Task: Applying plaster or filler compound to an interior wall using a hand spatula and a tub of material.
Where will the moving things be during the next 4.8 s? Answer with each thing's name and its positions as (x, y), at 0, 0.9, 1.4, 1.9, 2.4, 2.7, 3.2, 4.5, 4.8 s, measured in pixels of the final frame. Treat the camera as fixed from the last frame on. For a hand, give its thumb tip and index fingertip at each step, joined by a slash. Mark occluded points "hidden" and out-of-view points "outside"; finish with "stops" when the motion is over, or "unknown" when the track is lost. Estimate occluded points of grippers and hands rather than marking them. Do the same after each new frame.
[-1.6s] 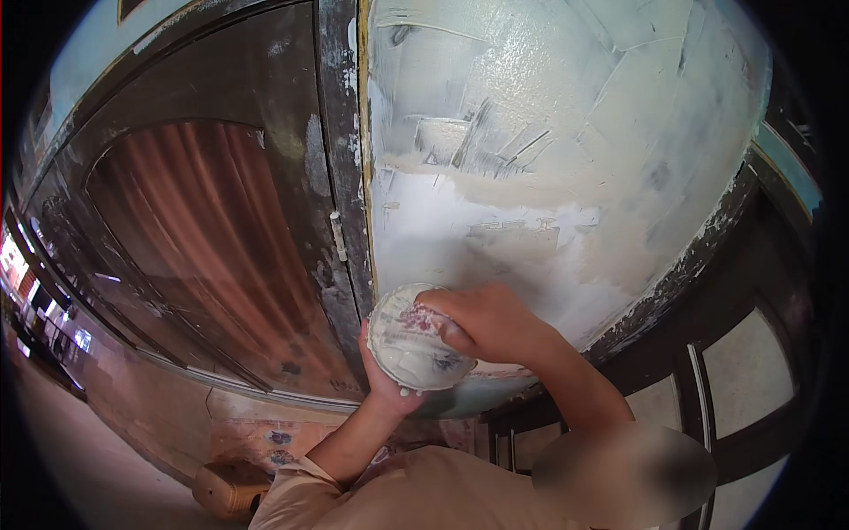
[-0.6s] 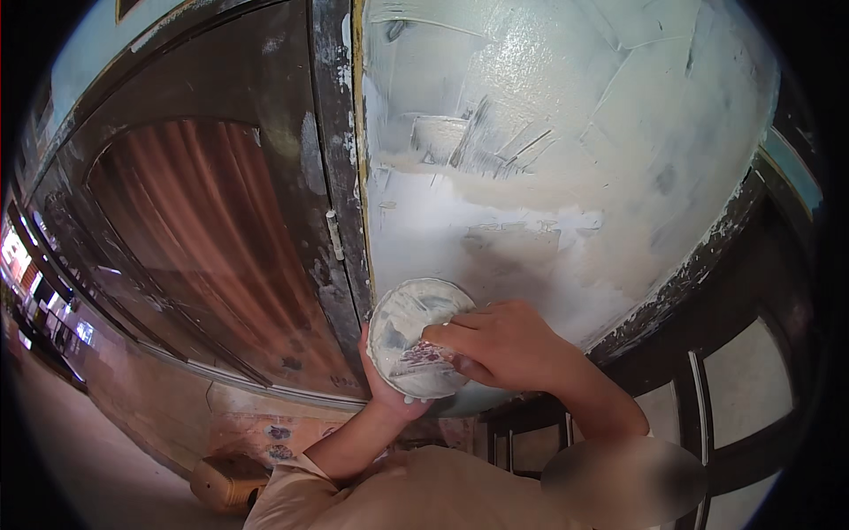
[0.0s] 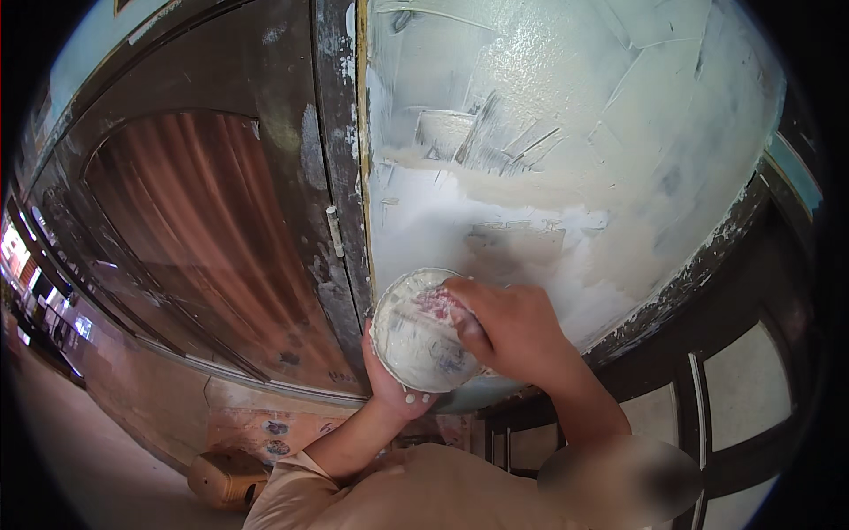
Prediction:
round tub of white plaster: (427, 333) (423, 334) (423, 337) (421, 342) (414, 340) (416, 344) (418, 354) (449, 345) (469, 339)
red plaster-smeared spatula: (439, 306) (435, 294) (434, 301) (435, 308) (426, 301) (432, 307) (439, 324) (463, 317) (486, 324)
left hand: (366, 322)/(422, 299) (358, 326)/(416, 302) (359, 327)/(412, 305) (358, 334)/(411, 308) (351, 334)/(404, 308) (354, 338)/(404, 316) (355, 346)/(406, 321) (385, 339)/(437, 310) (408, 331)/(459, 303)
right hand: (466, 324)/(452, 290) (465, 303)/(455, 271) (453, 315)/(442, 281) (452, 320)/(440, 287) (446, 313)/(437, 280) (452, 317)/(445, 285) (458, 333)/(452, 300) (484, 327)/(479, 292) (499, 337)/(495, 300)

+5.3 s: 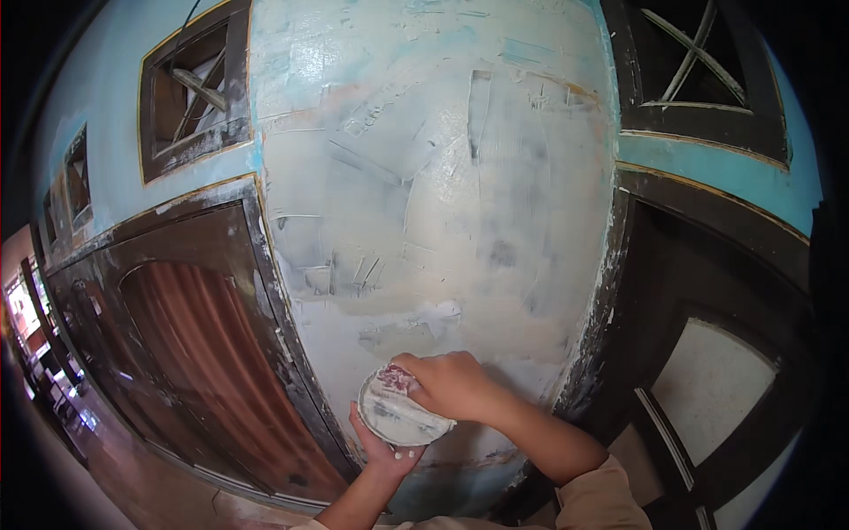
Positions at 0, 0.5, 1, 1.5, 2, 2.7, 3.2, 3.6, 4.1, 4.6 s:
round tub of white plaster: (405, 407) (398, 403) (381, 395) (366, 403) (363, 403) (337, 391) (327, 391) (316, 389) (313, 397) (304, 394)
red plaster-smeared spatula: (395, 382) (389, 370) (373, 349) (383, 345) (374, 357) (348, 340) (327, 354) (303, 271) (278, 96) (299, 77)
left hand: (351, 402)/(395, 383) (339, 401)/(384, 373) (322, 398)/(369, 369) (310, 410)/(350, 376) (306, 408)/(348, 376) (280, 399)/(324, 364) (273, 394)/(316, 362) (263, 397)/(302, 364) (265, 404)/(301, 376) (257, 399)/(293, 372)
right hand: (414, 388)/(400, 362) (405, 371)/(393, 345) (388, 351)/(374, 328) (399, 336)/(386, 310) (390, 347)/(381, 332) (376, 348)/(372, 328) (351, 356)/(353, 343) (338, 272)/(317, 255) (319, 87)/(295, 85) (338, 63)/(312, 59)

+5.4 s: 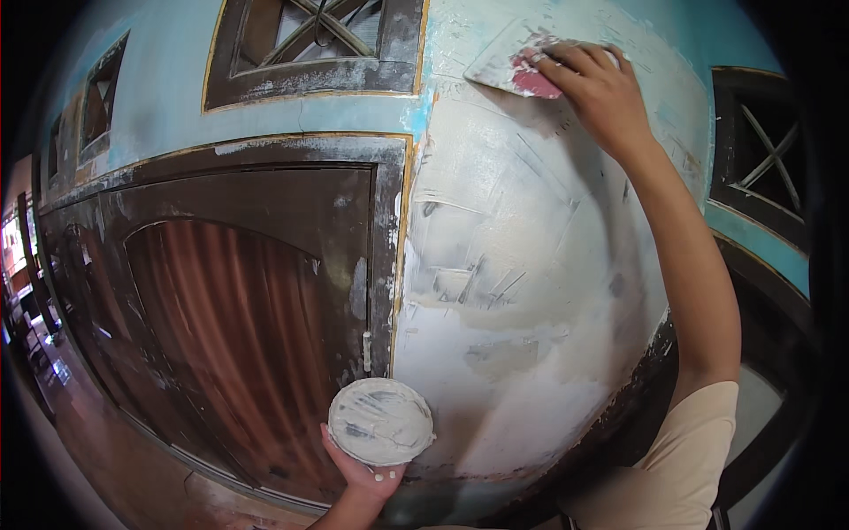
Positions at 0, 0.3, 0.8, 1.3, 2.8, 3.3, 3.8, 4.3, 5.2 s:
round tub of white plaster: (381, 421) (392, 428) (465, 440) (490, 444) (457, 443) (423, 441) (383, 449) (387, 451) (395, 453)
red plaster-smeared spatula: (519, 66) (573, 207) (486, 418) (515, 424) (471, 442) (470, 417) (444, 342) (456, 351) (443, 338)
left hand: (319, 426)/(365, 395) (332, 431)/(377, 402) (415, 434)/(457, 417) (446, 442)/(481, 426) (432, 470)/(432, 433) (371, 439)/(411, 417) (330, 452)/(367, 428) (334, 451)/(373, 429) unknown
right hand: (572, 78)/(541, 56) (589, 228)/(585, 201) (507, 430)/(495, 402) (528, 441)/(521, 415) (485, 451)/(474, 432) (481, 423)/(484, 412) (458, 354)/(474, 357) (470, 364)/(484, 366) (456, 352)/(469, 355)

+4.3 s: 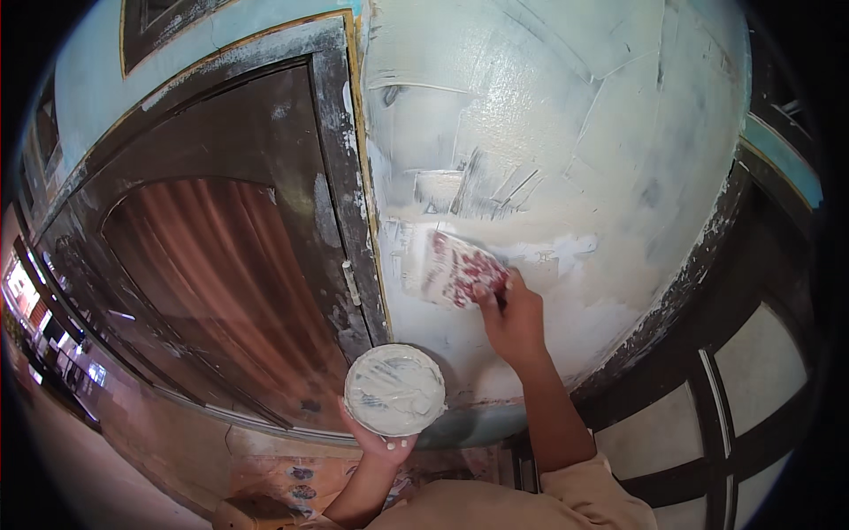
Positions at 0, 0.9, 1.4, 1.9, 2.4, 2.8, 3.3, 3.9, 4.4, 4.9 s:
round tub of white plaster: (394, 390) (403, 392) (408, 393) (443, 392) (462, 385) (470, 387) (481, 385) (516, 378) (520, 384) (534, 372)
red plaster-smeared spatula: (460, 270) (442, 257) (458, 270) (469, 369) (532, 328) (585, 289) (576, 290) (562, 351) (563, 339) (556, 356)
right hand: (478, 286)/(495, 288) (458, 273)/(475, 275) (475, 288)/(486, 289) (476, 380)/(478, 361) (541, 344)/(540, 320) (594, 304)/(599, 299) (589, 304)/(596, 301) (574, 345)/(571, 333) (580, 346)/(577, 334) (578, 358)/(572, 345)

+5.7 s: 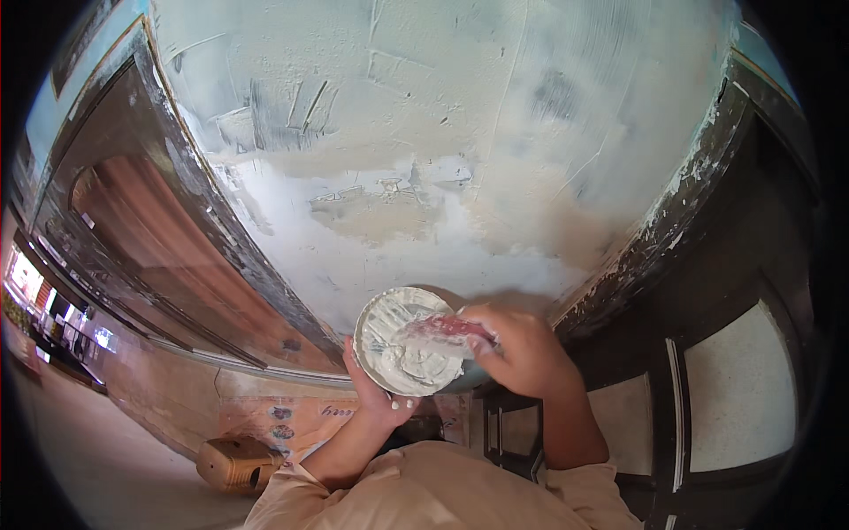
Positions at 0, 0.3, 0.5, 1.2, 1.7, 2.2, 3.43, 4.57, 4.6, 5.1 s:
round tub of white plaster: (409, 342) (406, 342) (412, 344) (393, 338) (392, 336) (390, 335) (381, 335) (331, 327) stops
red plaster-smeared spatula: (444, 333) (422, 354) (420, 349) (488, 219) (491, 220) (497, 226) (411, 301) (397, 162) stops
left hand: (345, 337)/(400, 316) (345, 341)/(397, 319) (349, 344)/(401, 323) (328, 340)/(378, 313) unknown
right hand: (479, 343)/(464, 313) (451, 367)/(445, 347) (452, 367)/(441, 348) (505, 235)/(507, 227) (509, 233)/(514, 227) (509, 242)/(513, 236) (427, 312)/(426, 290) (410, 182)/(423, 168) stops

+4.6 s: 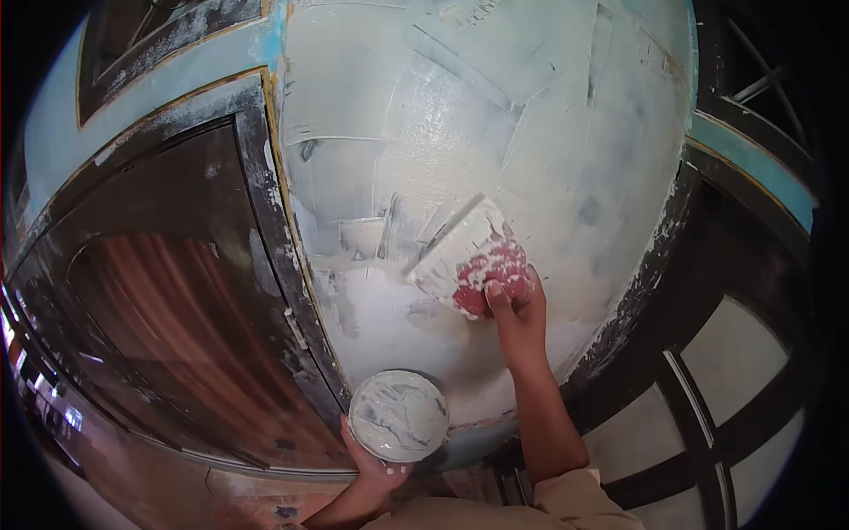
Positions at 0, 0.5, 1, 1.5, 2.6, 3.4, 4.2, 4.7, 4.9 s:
red plaster-smeared spatula: (475, 262) (474, 265) (476, 293) (460, 293) (452, 285) (459, 292) (505, 310) (455, 265) (450, 259)
right hand: (493, 281)/(496, 268) (489, 281)/(492, 267) (491, 306)/(494, 293) (476, 309)/(478, 292) (472, 301)/(471, 288) (475, 304)/(473, 292) (521, 330)/(520, 316) (452, 305)/(444, 313) (454, 302)/(450, 309)

